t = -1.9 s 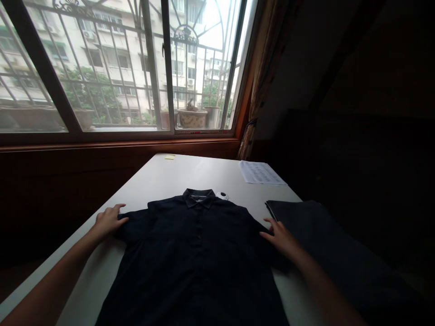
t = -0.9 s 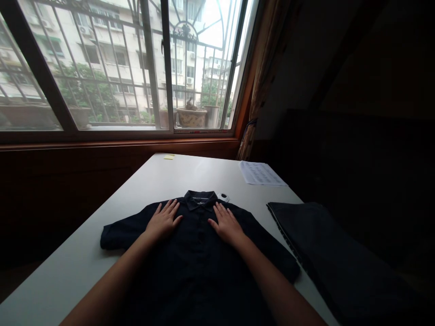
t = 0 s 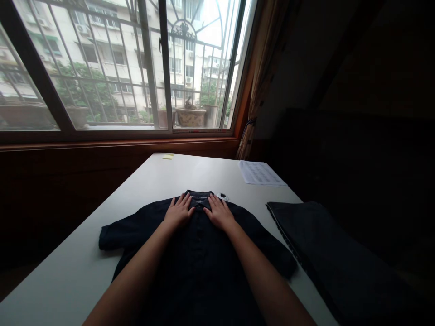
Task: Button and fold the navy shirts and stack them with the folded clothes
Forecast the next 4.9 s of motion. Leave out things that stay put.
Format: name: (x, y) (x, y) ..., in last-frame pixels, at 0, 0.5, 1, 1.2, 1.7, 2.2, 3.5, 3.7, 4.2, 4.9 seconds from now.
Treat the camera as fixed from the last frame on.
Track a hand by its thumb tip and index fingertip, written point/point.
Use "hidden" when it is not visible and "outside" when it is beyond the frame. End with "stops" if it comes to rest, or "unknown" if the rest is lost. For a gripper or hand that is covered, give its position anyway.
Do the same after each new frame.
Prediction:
left hand: (195, 208)/(192, 198) (184, 206)/(180, 195) (169, 205)/(166, 195) unknown
right hand: (204, 209)/(208, 198) (231, 207)/(234, 198) (233, 219)/(236, 205) (231, 241)/(231, 223) (267, 230)/(265, 221) (272, 240)/(275, 239) (278, 263)/(264, 258) (282, 261)/(269, 253) (279, 263)/(268, 252) (284, 276)/(265, 253)

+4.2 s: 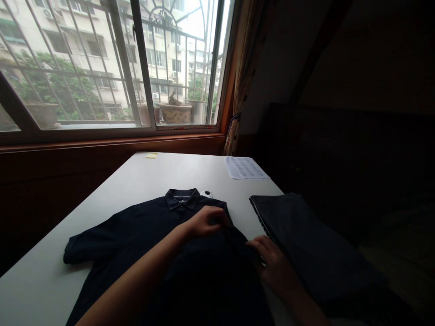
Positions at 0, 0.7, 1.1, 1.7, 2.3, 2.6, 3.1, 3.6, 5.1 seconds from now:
left hand: (221, 230)/(228, 228) (212, 227)/(216, 209) (215, 221)/(217, 209) (218, 208)/(225, 200) (227, 226)/(232, 214) (225, 219)/(227, 207) (215, 226)/(217, 207) (211, 231)/(216, 216) (231, 227)/(233, 214)
right hand: (258, 256)/(247, 246) (262, 268)/(244, 248) (258, 261)/(248, 255) (264, 262)/(249, 257) (242, 271)/(234, 245) (255, 291)/(243, 268) (258, 263)/(249, 248) (254, 263)/(247, 251) (254, 261)/(239, 254)

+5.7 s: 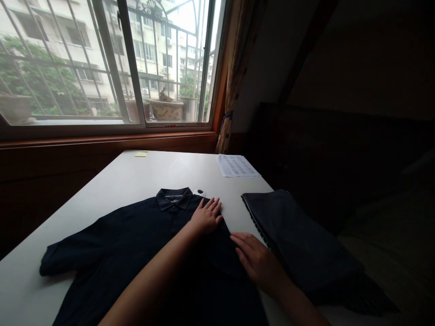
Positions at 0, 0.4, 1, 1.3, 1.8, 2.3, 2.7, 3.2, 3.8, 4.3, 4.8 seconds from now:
left hand: (223, 217)/(223, 204) (220, 212)/(220, 199) (213, 209)/(216, 206) (215, 215)/(220, 204) (216, 213)/(222, 204) (217, 212)/(220, 204) (216, 210)/(218, 199) (221, 215)/(221, 202) (215, 213)/(216, 199) (167, 219)/(166, 202) (145, 219)/(142, 205)
right hand: (239, 252)/(228, 241) (228, 265)/(225, 239) (240, 279)/(238, 254) (243, 281)/(240, 272) (254, 259)/(244, 248) (254, 254)/(250, 257) (257, 255)/(254, 259) (227, 254)/(221, 234) (235, 273)/(232, 246) (210, 230)/(215, 214) (203, 218)/(209, 205)

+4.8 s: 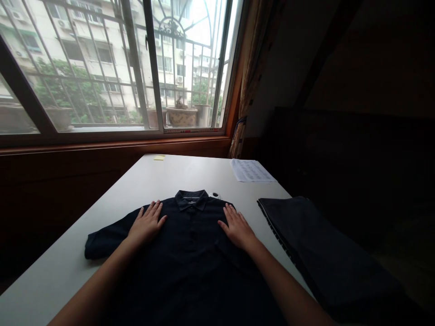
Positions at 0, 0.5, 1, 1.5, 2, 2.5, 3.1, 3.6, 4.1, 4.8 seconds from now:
left hand: (166, 217)/(163, 204) (166, 217)/(163, 204) (167, 221)/(168, 208) (175, 219)/(177, 207) (180, 211)/(179, 200) (135, 211)/(136, 201) (99, 231)/(98, 228) (102, 221)/(98, 224) unknown
right hand: (219, 220)/(225, 208) (205, 209)/(211, 198) (202, 211)/(208, 200) (202, 213)/(205, 203) (208, 209)/(214, 199) (209, 209)/(214, 199) (209, 209)/(214, 199) (211, 209)/(213, 199) (151, 260)/(145, 251) (166, 229)/(168, 224)

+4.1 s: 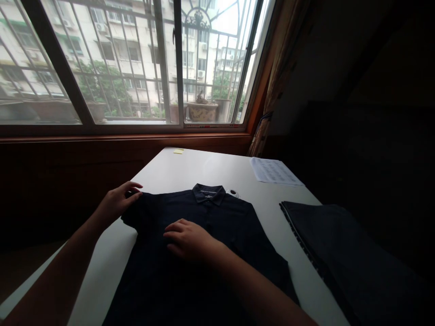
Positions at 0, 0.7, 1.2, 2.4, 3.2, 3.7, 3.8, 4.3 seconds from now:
right hand: (170, 245)/(165, 236) (185, 219)/(186, 214) (190, 222)/(187, 209) (163, 194)/(166, 190) (165, 197)/(163, 192) (158, 211)/(159, 200) (158, 209)/(160, 197) (166, 202)/(164, 194)

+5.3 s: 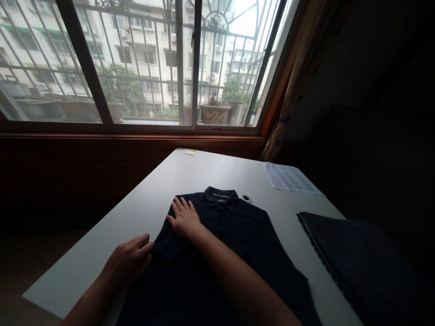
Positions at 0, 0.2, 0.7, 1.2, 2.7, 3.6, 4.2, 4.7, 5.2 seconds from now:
left hand: (145, 251)/(151, 252) (145, 252)/(152, 252) (153, 261)/(169, 253) (154, 261)/(165, 258) (190, 218)/(188, 204) (192, 219)/(188, 204) (190, 219)/(188, 205) (190, 219)/(188, 205) (182, 227)/(186, 228)
right hand: (167, 216)/(172, 202) (169, 209)/(174, 197) (172, 200)/(175, 192) (181, 193)/(179, 190) (259, 237)/(265, 223) (259, 236)/(264, 221) (260, 236)/(266, 221) (265, 241)/(270, 226) (288, 259)/(289, 259)

